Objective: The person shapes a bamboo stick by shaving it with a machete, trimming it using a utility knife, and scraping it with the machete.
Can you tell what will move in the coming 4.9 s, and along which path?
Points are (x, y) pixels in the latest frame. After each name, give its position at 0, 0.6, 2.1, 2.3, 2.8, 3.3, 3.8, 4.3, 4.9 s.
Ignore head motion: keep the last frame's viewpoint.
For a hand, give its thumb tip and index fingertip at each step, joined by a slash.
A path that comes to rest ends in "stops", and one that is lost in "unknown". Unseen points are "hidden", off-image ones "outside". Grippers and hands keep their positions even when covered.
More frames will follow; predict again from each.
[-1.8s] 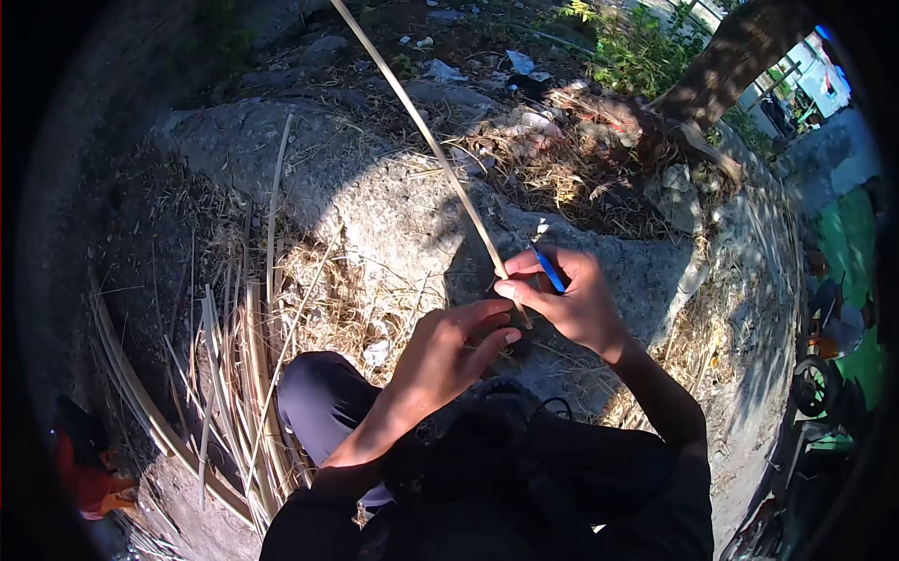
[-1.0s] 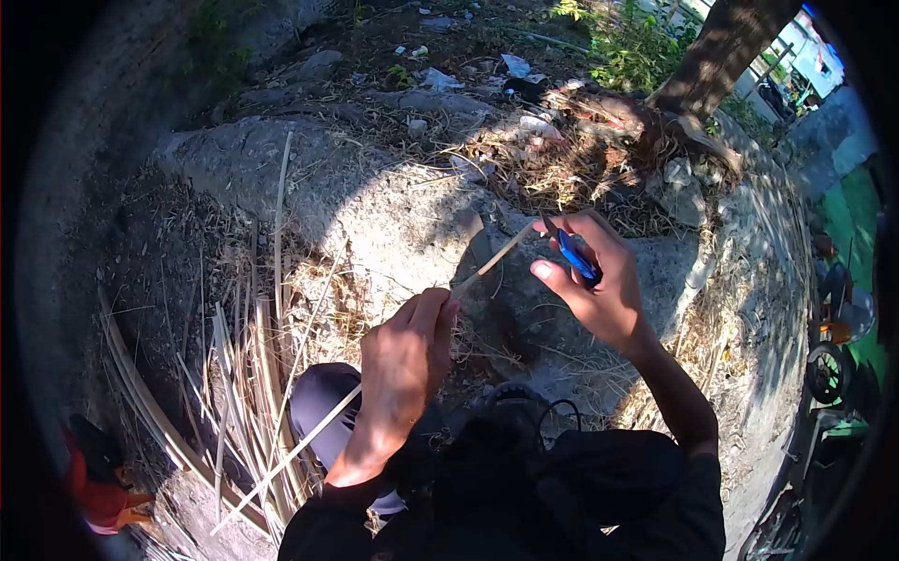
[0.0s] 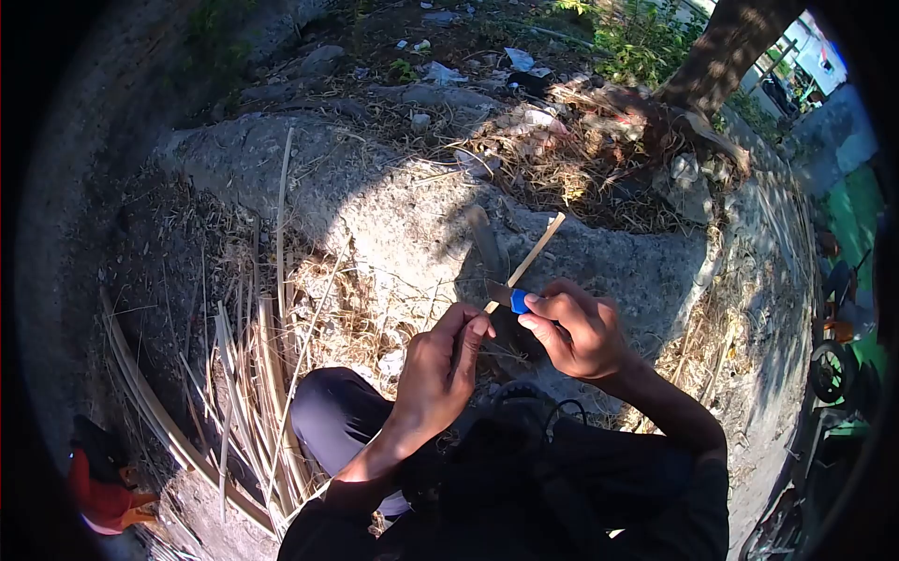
thin bamboo stick: (492, 306) (491, 300) (487, 300) (489, 298) (501, 312) (506, 305) (512, 312) (498, 304) (497, 300)
blue utility knife: (521, 302) (523, 285) (516, 293) (517, 287) (633, 206) (603, 230) (604, 236) (528, 295) (527, 288)
left hand: (482, 322)/(484, 332) (485, 317)/(483, 320) (485, 317)/(477, 319) (488, 313)/(480, 317) (491, 326)/(484, 334) (497, 316)/(500, 342) (505, 334)/(501, 328) (495, 318)/(488, 338) (491, 313)/(483, 340)
right hand: (522, 321)/(529, 302) (529, 305)/(530, 287) (520, 309)/(523, 290) (524, 305)/(525, 284) (629, 204)/(634, 208) (567, 246)/(563, 218) (558, 255)/(560, 242) (529, 314)/(538, 290) (531, 303)/(533, 282)

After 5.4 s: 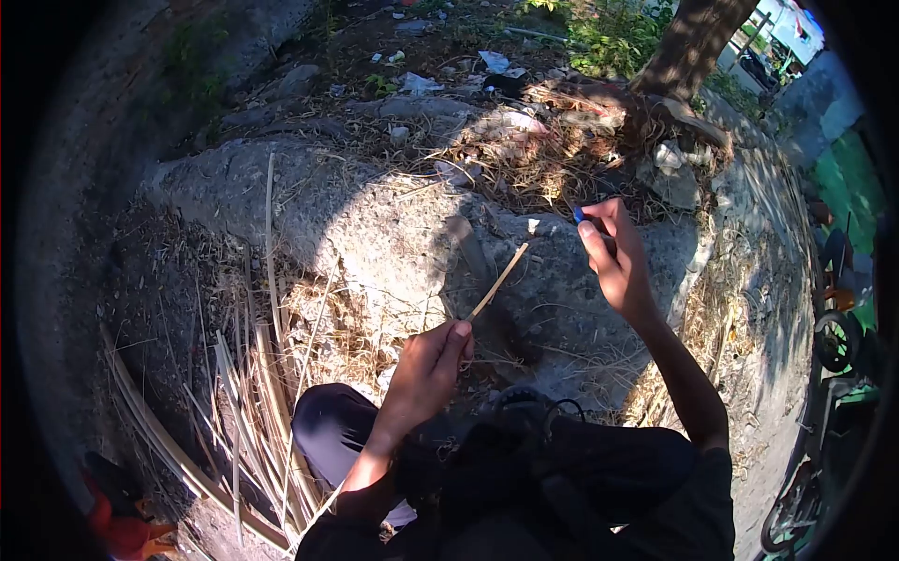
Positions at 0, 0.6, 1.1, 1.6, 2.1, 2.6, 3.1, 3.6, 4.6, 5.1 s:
thin bamboo stick: (475, 313) (471, 315) (470, 310) (470, 313) (487, 325) (494, 340) (493, 341) (472, 321) (474, 308) (484, 315)
blue utility knife: (584, 219) (501, 311) (502, 299) (604, 214) (569, 247) (578, 255) (578, 257) (562, 273) (507, 293) (536, 283)
left hand: (463, 325)/(461, 354) (463, 323)/(461, 343) (462, 323)/(456, 333) (463, 330)/(453, 334) (474, 333)/(474, 362) (492, 353)/(493, 323) (493, 357)/(488, 333) (461, 338)/(463, 331) (464, 329)/(462, 326) (471, 332)/(478, 349)
right hand: (587, 226)/(592, 219) (503, 328)/(514, 308) (507, 317)/(516, 300) (597, 218)/(607, 219) (542, 269)/(535, 262) (549, 281)/(543, 273) (541, 292)/(540, 278) (556, 284)/(565, 242) (518, 302)/(519, 285) (535, 298)/(544, 274)

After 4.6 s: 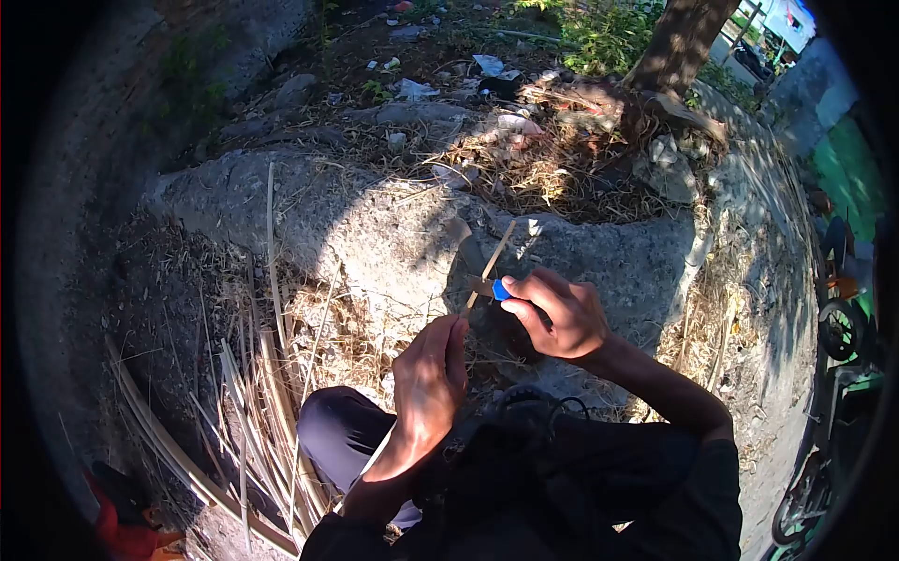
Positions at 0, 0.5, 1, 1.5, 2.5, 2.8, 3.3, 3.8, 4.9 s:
thin bamboo stick: (469, 304) (480, 312) (467, 310) (468, 307) (318, 320) (329, 266) (421, 164) (366, 221) (369, 220)
blue utility knife: (501, 289) (529, 277) (499, 300) (513, 269) (591, 336) stops
left hand: (460, 325)/(458, 322) (468, 329)/(475, 345) (462, 322)/(465, 338) (463, 321)/(462, 332) (438, 301)/(433, 287) (460, 304)/(474, 290) (456, 306)/(438, 267) (443, 328)/(439, 284) (440, 333)/(431, 295)
right hand: (512, 298)/(513, 281) (528, 292)/(535, 268) (505, 317)/(505, 298) (520, 281)/(523, 268) (591, 277)/(588, 263) (557, 311)/(537, 302) (531, 336)/(508, 338) (475, 362)/(453, 355) (466, 350)/(468, 344)

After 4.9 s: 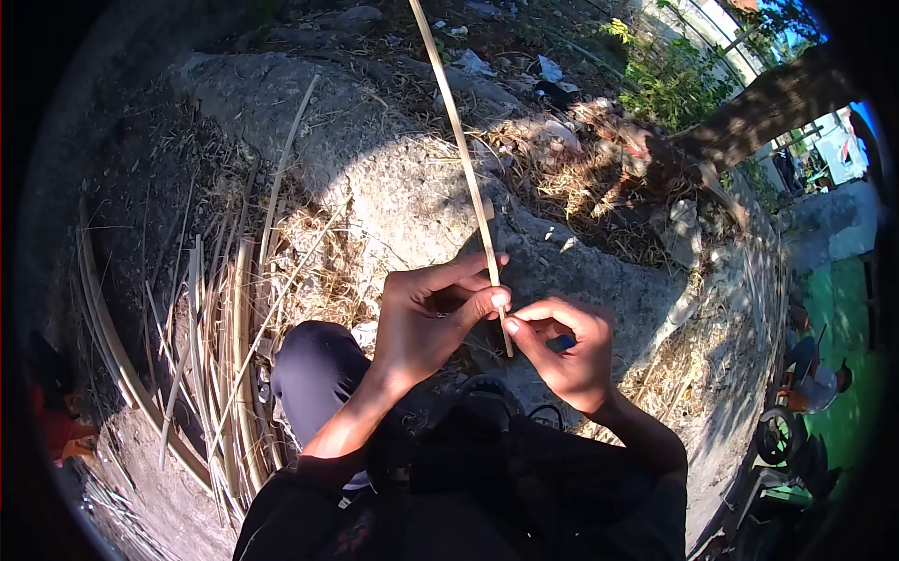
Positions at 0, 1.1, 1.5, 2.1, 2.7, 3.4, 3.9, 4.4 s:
thin bamboo stick: (466, 161) (488, 160) (486, 160) (558, 197) (497, 203) (487, 215) (476, 239) (492, 244)
machete with wooden handle: (494, 238) (494, 238) (494, 238) (494, 238) (494, 238) (500, 275) (530, 272) (462, 314)
left hand: (499, 299)/(499, 258) (498, 301)/(506, 269) (487, 297)/(495, 268) (510, 317)/(502, 296) (465, 324)/(473, 345) (458, 329)/(468, 352) (451, 349)/(468, 352) (464, 352)/(464, 371)
right hand: (513, 323)/(517, 319) (591, 269)/(583, 266) (566, 290)/(574, 265) (535, 257)/(520, 247) (505, 299)/(518, 281) (498, 330)/(518, 312) (560, 334)/(561, 343) (479, 368)/(487, 357)

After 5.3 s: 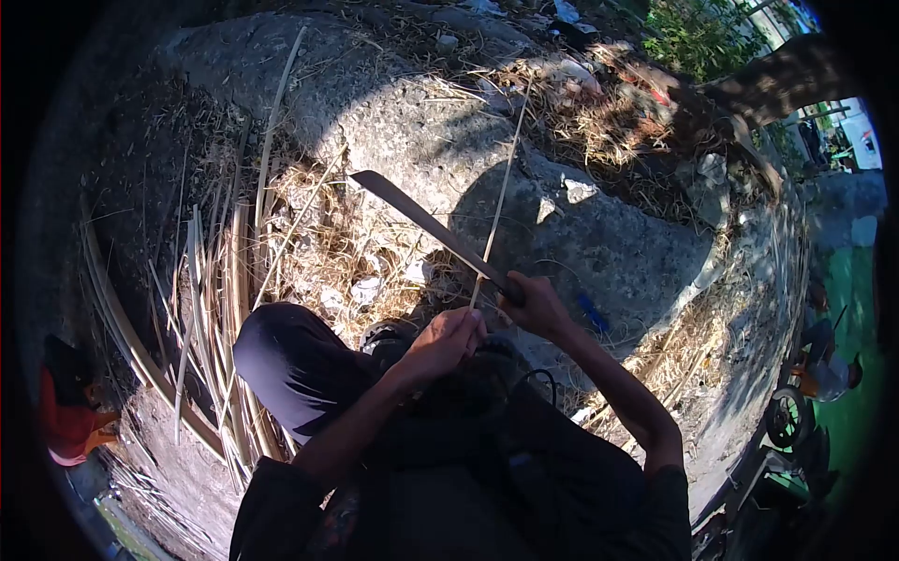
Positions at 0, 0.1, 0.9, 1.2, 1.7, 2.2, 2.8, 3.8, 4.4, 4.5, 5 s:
thin bamboo stick: (501, 199) (503, 195) (514, 183) (515, 175) outside hidden hidden hidden hidden hidden hidden
machete with wooden handle: (444, 236) (436, 243) (465, 217) (492, 194) (736, 104) hidden hidden hidden hidden hidden hidden
left hand: (476, 309)/(480, 337) (476, 306)/(481, 334) (482, 316)/(477, 292) (480, 323)/(490, 312) unknown
right hand: (499, 305)/(506, 292) (497, 312)/(503, 297) (495, 300)/(508, 296) (496, 290)/(501, 298) (594, 278)/(595, 279) unknown

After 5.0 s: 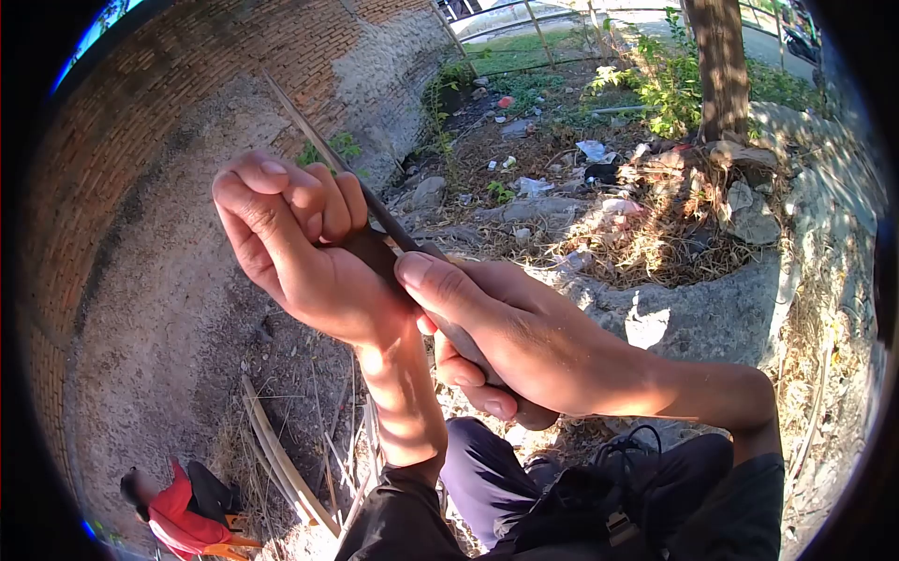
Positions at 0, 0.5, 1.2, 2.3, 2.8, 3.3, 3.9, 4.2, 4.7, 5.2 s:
thin bamboo stick: (382, 236) (373, 239) (430, 244) (357, 179) (366, 201) (351, 193) (338, 186) (367, 203) (374, 156) (402, 163)
machete with wooden handle: (399, 236) (404, 250) (414, 244) (432, 203) (432, 192) (402, 183) (361, 172) (392, 177) (400, 147) (390, 97)
left hand: (216, 191)/(259, 198) (210, 186)/(254, 180) (231, 187)/(270, 186) (300, 106)/(291, 95) (155, 126)/(272, 50) unknown
right hand: (410, 257)/(435, 344) (420, 279)/(447, 341) (424, 262)/(449, 326) (457, 304)/(492, 309) (454, 269)/(485, 292) unknown

